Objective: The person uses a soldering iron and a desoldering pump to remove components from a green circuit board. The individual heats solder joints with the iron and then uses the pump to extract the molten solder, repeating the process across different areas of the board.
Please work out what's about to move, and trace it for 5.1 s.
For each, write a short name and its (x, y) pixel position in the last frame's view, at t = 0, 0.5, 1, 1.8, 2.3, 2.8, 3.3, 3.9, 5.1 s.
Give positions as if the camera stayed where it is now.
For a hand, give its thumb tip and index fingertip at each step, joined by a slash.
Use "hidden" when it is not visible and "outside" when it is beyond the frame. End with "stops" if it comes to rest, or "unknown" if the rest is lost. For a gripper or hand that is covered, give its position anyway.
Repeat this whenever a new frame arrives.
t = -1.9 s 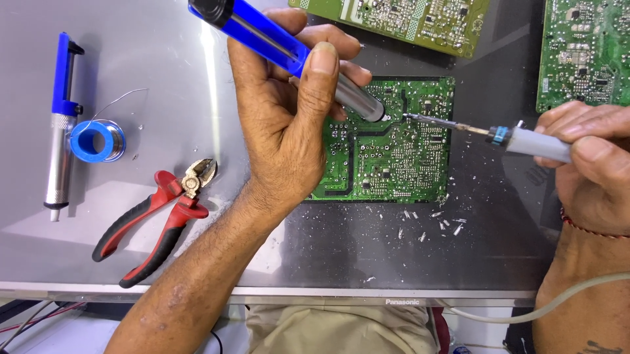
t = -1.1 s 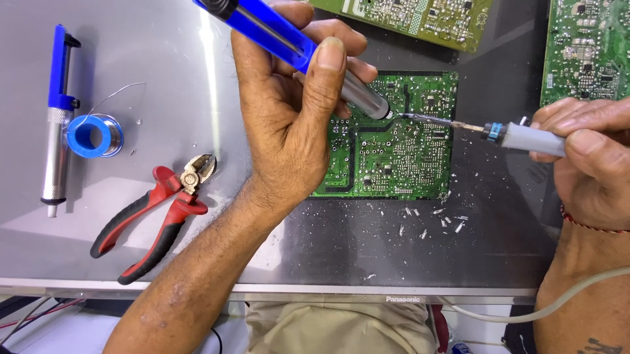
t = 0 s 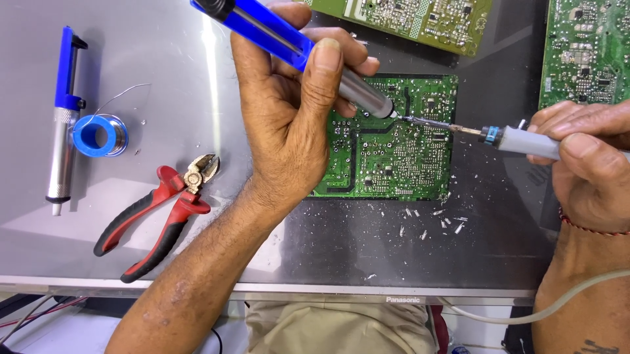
blue and silver desoldering pump: (297, 53) (283, 45) (286, 44) (290, 45) (297, 28) (368, 27) (375, 61) outside (354, 7)
grey-handled soldering iron: (519, 141) (532, 125) (529, 128) stops
left hand: (323, 51)/(301, 21) (310, 39)/(287, 13) (310, 40)/(290, 14) (317, 41)/(296, 16) outside outside/(388, 31) (374, 28)/outside outside outside
right hand: (570, 145)/(555, 131) (584, 134)/(576, 123) (580, 133)/(576, 122) (578, 133)/(577, 121) (574, 132)/(578, 121) (572, 129)/(576, 121) (570, 127)/(572, 118) (568, 122)/(571, 119) (578, 134)/(576, 120)

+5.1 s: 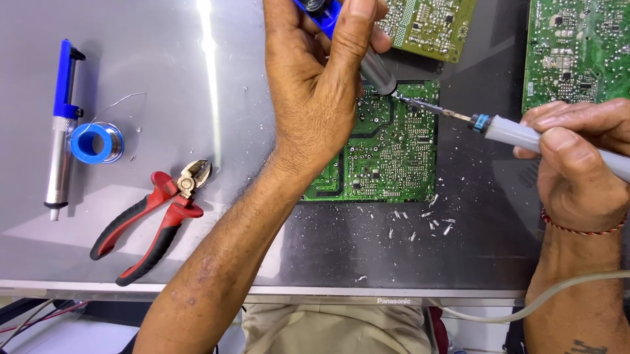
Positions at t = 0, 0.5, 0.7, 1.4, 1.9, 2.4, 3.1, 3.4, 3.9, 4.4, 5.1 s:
blue and silver desoldering pump: (330, 22) (324, 20) (323, 22) (324, 22) (326, 25) (330, 27) (324, 29) (323, 30) (324, 30) (324, 31) (306, 11)
grey-handled soldering iron: (507, 131) (507, 131) (508, 131) (509, 130) (509, 131) (515, 132) (514, 132) (510, 131) (510, 131) (508, 133) (520, 129)
left hand: (360, 0)/outside outside outside (356, 1)/outside (356, 5)/outside (364, 4)/outside (351, 5)/outside (353, 5)/outside (351, 5)/outside (352, 7)/outside outside
right hand: (557, 138)/(555, 123) (555, 137)/(555, 125) (555, 137)/(555, 126) (555, 135)/(552, 123) (553, 134)/(549, 122) (559, 140)/(556, 126) (559, 141)/(557, 126) (556, 137)/(555, 125) (557, 135)/(558, 126) (556, 138)/(556, 125) (567, 132)/(571, 125)

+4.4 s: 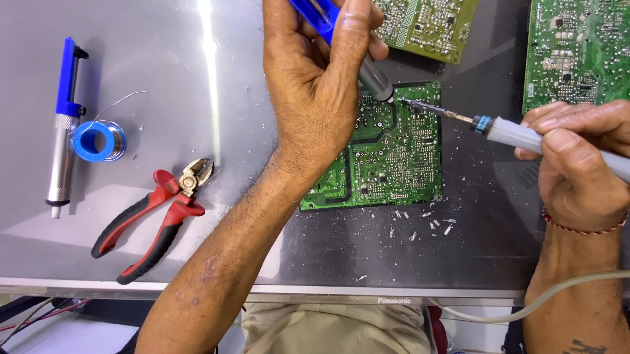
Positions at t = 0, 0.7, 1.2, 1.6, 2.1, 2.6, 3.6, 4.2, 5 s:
blue and silver desoldering pump: (328, 29) (310, 9) (329, 27) (331, 29) (331, 28) (335, 25) (281, 49) (288, 44) (318, 21)
left hand: (356, 6)/outside outside (358, 1)/outside (363, 6)/outside (363, 4)/outside (363, 4)/outside outside/(301, 43) outside/(299, 37) (352, 4)/outside
right hand: (557, 138)/(556, 125) (567, 132)/(571, 125) (563, 135)/(564, 123) (561, 134)/(564, 124) (563, 134)/(564, 125) (564, 135)/(563, 124) (561, 133)/(561, 121) stops

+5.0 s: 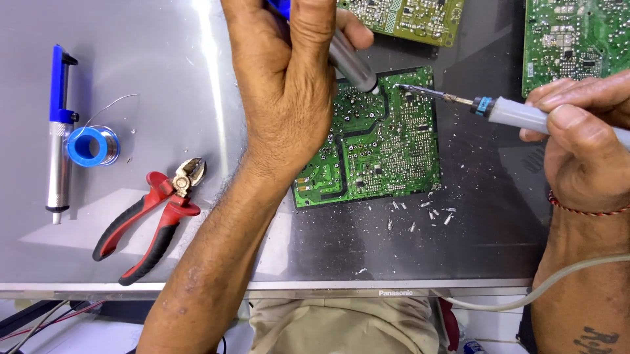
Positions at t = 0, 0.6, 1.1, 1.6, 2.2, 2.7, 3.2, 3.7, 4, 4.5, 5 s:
blue and silver desoldering pump: (286, 10) (325, 24) (323, 23) (322, 23) (324, 26) (323, 26) (325, 27) stops
left hand: outside (359, 5)/outside (356, 5)/outside (355, 7)/outside (359, 8)/outside (360, 9)/outside (360, 12)/outside (361, 11)/outside (360, 11)/outside (359, 11)/outside (364, 15)/outside

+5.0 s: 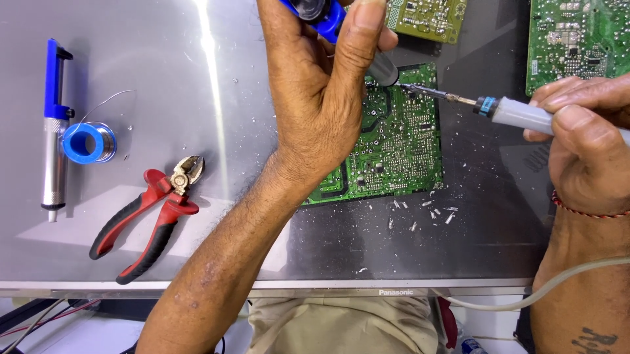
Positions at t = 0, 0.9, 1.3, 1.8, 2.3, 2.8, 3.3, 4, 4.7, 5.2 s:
blue and silver desoldering pump: (330, 25) (331, 32) (288, 15) (270, 74) (228, 105) (208, 63) (263, 66) (278, 74) (275, 77) (274, 78)
grey-handled soldering iron: (514, 113) (534, 107) (529, 109) (538, 93) (532, 96) (523, 114) (517, 182) (496, 179) (494, 181) (493, 183)
small green circuit board: (367, 136) (367, 136) (367, 136) (367, 135) (327, 145) (321, 152) stops
left hand: (369, 8)/outside (369, 16)/outside outside (316, 89)/(277, 63) (271, 121)/(260, 88) (240, 17)/(257, 29) (280, 42)/(302, 43) (305, 59)/(316, 52) (300, 60)/(308, 54) (299, 59)/(307, 61)
right hand: (565, 118)/(559, 104) (590, 117)/(582, 102) (584, 118)/(576, 102) (593, 106)/(588, 96) (589, 104)/(577, 96) (608, 126)/(560, 107) (564, 188)/(543, 182) (537, 188)/(527, 178) (534, 187)/(524, 178) (533, 191)/(524, 180)

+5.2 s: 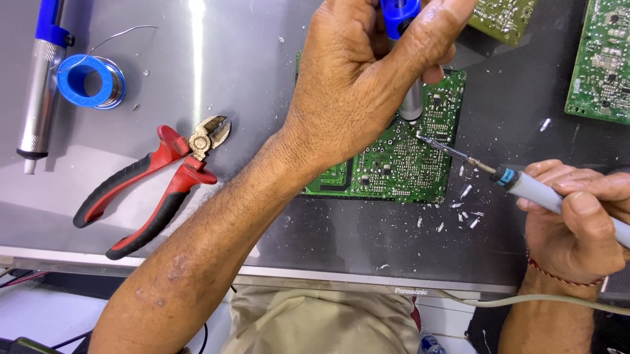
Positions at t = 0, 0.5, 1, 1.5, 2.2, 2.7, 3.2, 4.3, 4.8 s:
blue and silver desoldering pump: (401, 29) (399, 28) (401, 26) (402, 26) (401, 28) (397, 24) (400, 26) (333, 11) outside
grey-handled soldering iron: (532, 191) (539, 186) (535, 185) (535, 185) (535, 181) (534, 179) (532, 178) (522, 183) (527, 184)
left hand: (462, 6)/(445, 16) (458, 6)/(444, 16) (458, 6)/(449, 6) (456, 8)/(451, 2) (457, 6)/(445, 17) outside/(444, 12) outside/(453, 23) outside outside
right hand: (575, 203)/(566, 192) (581, 196)/(571, 187) (578, 192)/(565, 186) (577, 192)/(566, 186) (580, 187)/(568, 183) (576, 186)/(565, 181) (576, 184)/(567, 183) (558, 182)/(550, 176) (563, 187)/(557, 182)

